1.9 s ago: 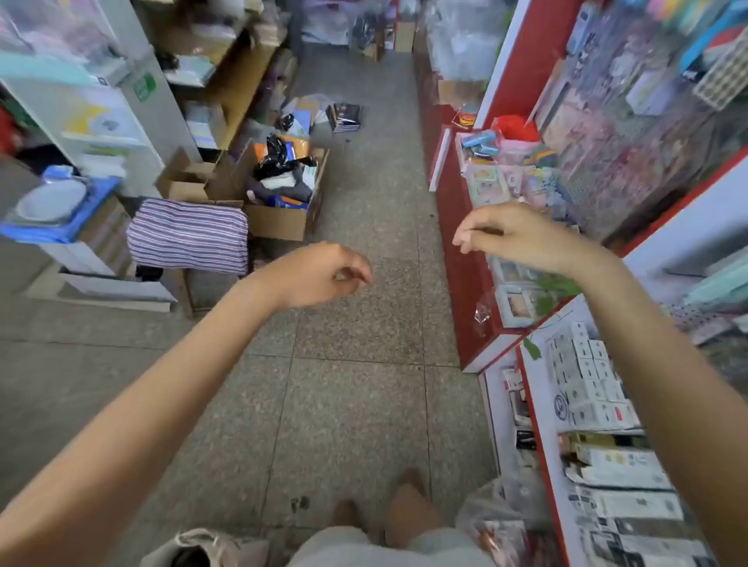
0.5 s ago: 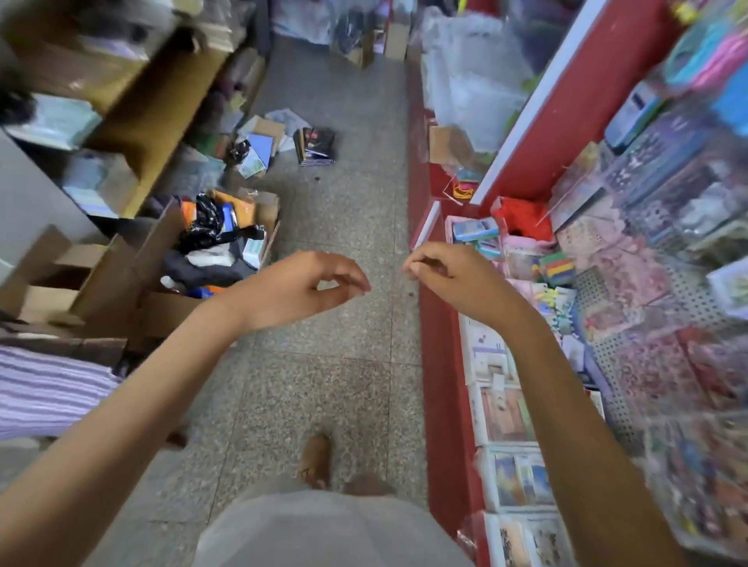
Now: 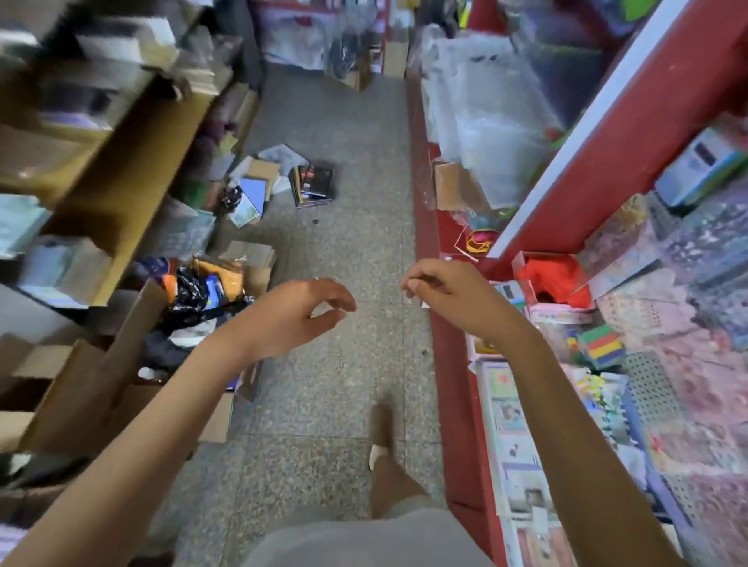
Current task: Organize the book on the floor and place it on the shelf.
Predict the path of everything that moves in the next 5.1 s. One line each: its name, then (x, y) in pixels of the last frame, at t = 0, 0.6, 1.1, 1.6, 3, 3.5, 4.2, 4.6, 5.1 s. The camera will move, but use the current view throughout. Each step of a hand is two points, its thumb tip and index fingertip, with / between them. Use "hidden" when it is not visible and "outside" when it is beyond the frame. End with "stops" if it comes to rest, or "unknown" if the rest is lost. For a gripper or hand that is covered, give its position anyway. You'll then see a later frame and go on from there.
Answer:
white notebook with green garden cover: hidden (239, 256) (239, 256) (239, 256) (239, 256) (239, 256) (239, 234) (204, 173) (163, 191)
left hand: (341, 313)/(356, 310) (300, 162)/(310, 165) (254, 114)/(264, 114) (231, 78)/(237, 70) (243, 253)/(231, 259) (243, 255)/(231, 259) (247, 234)/(230, 240) (209, 191)/(192, 182) (158, 206)/(152, 201)
right hand: (411, 284)/(401, 291) (367, 115)/(359, 114) (307, 35)/(299, 30) (243, 23)/(243, 27) (240, 254)/(227, 257) (242, 254)/(229, 254) (234, 233)/(229, 236) (208, 179)/(203, 164) (173, 198)/(154, 185)

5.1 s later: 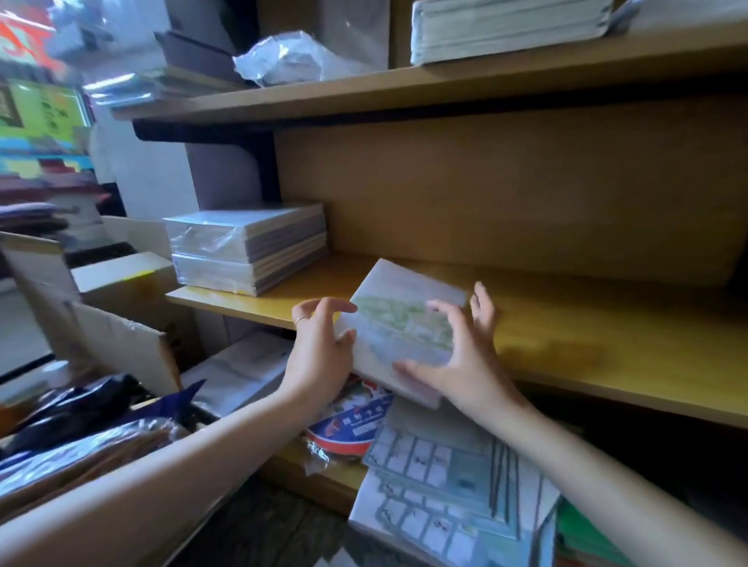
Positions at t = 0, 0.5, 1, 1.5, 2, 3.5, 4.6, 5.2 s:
white notebook with green garden cover: (403, 327) (346, 310) (309, 284) (317, 273) (325, 269) hidden hidden (297, 268)
white notebook with green garden cover: hidden hidden hidden hidden hidden outside (317, 330) (309, 303)
left hand: (348, 323)/(356, 304) (338, 346)/(334, 319) (328, 313)/(321, 291) (338, 299)/(325, 281) (343, 290)/(332, 279) outside (278, 349)/(276, 330) (270, 307)/(266, 301)
right hand: (394, 363)/(420, 303) (360, 353)/(349, 345) (332, 337)/(346, 299) (336, 344)/(345, 302) (344, 344)/(347, 305) outside (362, 379)/(376, 329) (349, 322)/(345, 313)

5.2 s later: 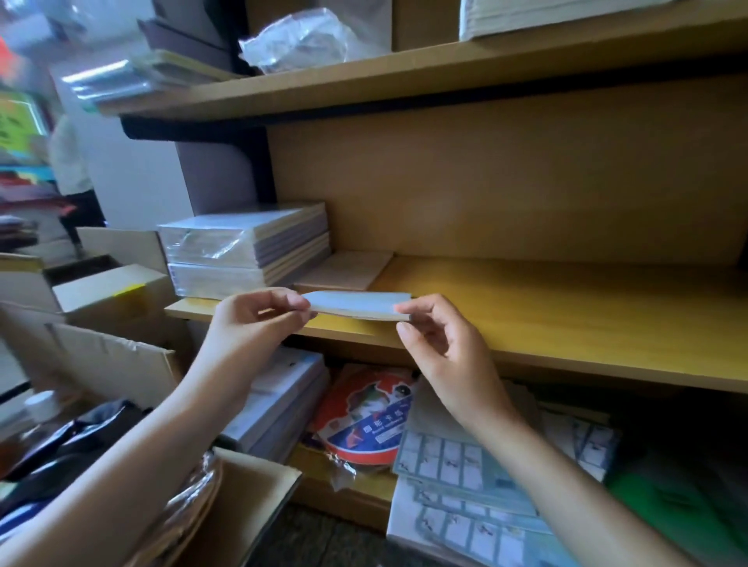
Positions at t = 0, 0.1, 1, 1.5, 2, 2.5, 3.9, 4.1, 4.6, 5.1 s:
white notebook with green garden cover: (356, 305) (353, 294) (339, 285) (344, 269) (342, 270) (345, 267) hidden hidden hidden (312, 321)
left hand: (307, 313)/(305, 306) (318, 311)/(315, 306) (360, 311)/(355, 295) (366, 288)/(363, 281) (365, 299)/(339, 277) (369, 297)/(346, 286) outside outside outside outside
right hand: (399, 324)/(394, 314) (397, 320)/(395, 312) (415, 320)/(405, 324) (420, 337)/(410, 337) (415, 333)/(404, 333) (415, 334)/(404, 332) outside outside outside (481, 525)/(465, 499)

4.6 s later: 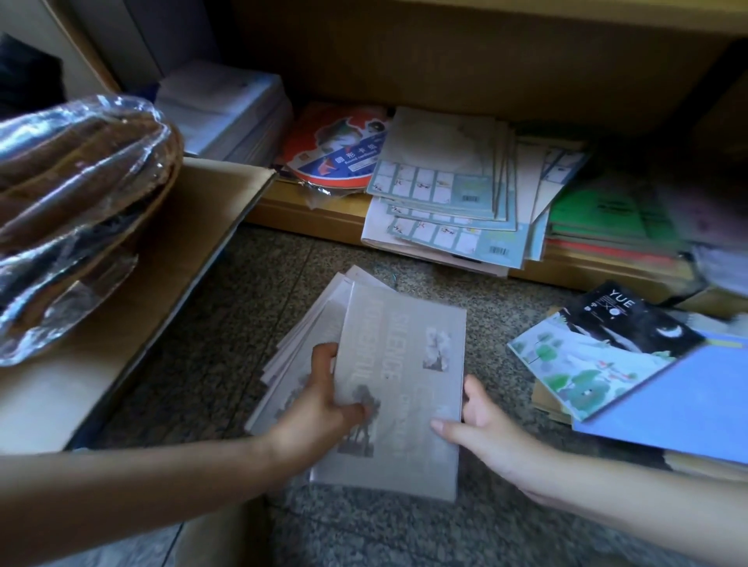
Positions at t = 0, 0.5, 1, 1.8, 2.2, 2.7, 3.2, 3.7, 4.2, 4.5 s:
gray Silence Powerful notebook: (394, 392) (388, 122) outside outside outside outside outside stops
pair of notebooks with gray Silence Powerful cover: (290, 392) (290, 392) hidden hidden hidden hidden hidden (341, 396) (342, 388) (357, 408)
left hand: (379, 405)/(352, 359) (336, 197)/(340, 167) outside outside outside outside outside (345, 372)/(325, 309) (325, 425)/(293, 345) (332, 415)/(317, 372)
right hand: (430, 425)/(430, 386) (475, 138)/(460, 123) outside (435, 23)/outside (435, 24)/outside (435, 25)/outside (436, 34)/outside (427, 349)/(415, 319) (360, 411)/(361, 414) (373, 440)/(371, 440)

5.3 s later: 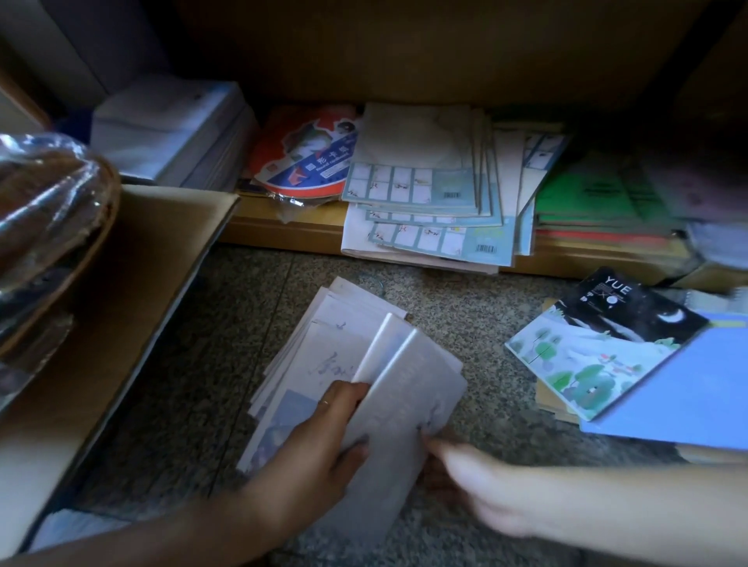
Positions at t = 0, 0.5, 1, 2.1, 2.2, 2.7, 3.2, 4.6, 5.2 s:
pair of notebooks with gray Silence Powerful cover: (386, 433) (391, 184) outside outside outside outside outside stops
notebook with blue sky and snowy peaks cover: (310, 380) (310, 380) (310, 380) (310, 380) (310, 380) (310, 380) (310, 380) (344, 426) (287, 254)
notebook with purple-gray mountain cover: hidden hidden hidden hidden hidden hidden hidden (297, 360) (325, 427)
left hand: (376, 433)/(382, 390) (362, 215)/(348, 150) outside outside outside outside (328, 178)/(330, 126) (337, 422)/(312, 375) (276, 245)/(261, 222)
right hand: (409, 427)/(396, 438) (442, 287)/(423, 268) outside outside outside outside (400, 111)/(376, 142) (423, 504)/(379, 453) (341, 439)/(340, 436)

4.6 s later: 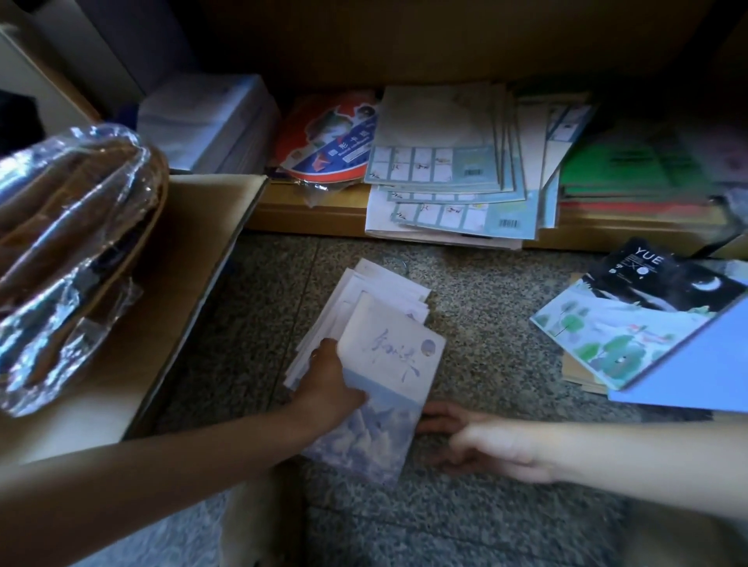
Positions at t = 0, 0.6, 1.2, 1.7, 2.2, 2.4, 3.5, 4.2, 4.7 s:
notebook with blue sky and snowy peaks cover: (374, 388) (327, 218) (364, 242) (409, 249) (422, 210) (497, 201) outside outside outside
notebook with purple-gray mountain cover: (327, 333) (355, 395) (507, 291) (504, 251) (491, 223) (490, 219) outside outside outside
left hand: (367, 390)/(342, 348) (307, 220)/(293, 198) (324, 226)/(318, 211) (375, 224)/(385, 217) (409, 186)/(431, 197) (419, 172)/(451, 176) outside outside outside
right hand: (451, 462)/(408, 419) (371, 406)/(370, 404) (543, 297)/(544, 268) (581, 228)/(558, 236) (526, 225)/(531, 188) (519, 220)/(555, 149) outside (401, 12)/outside (403, 16)/outside

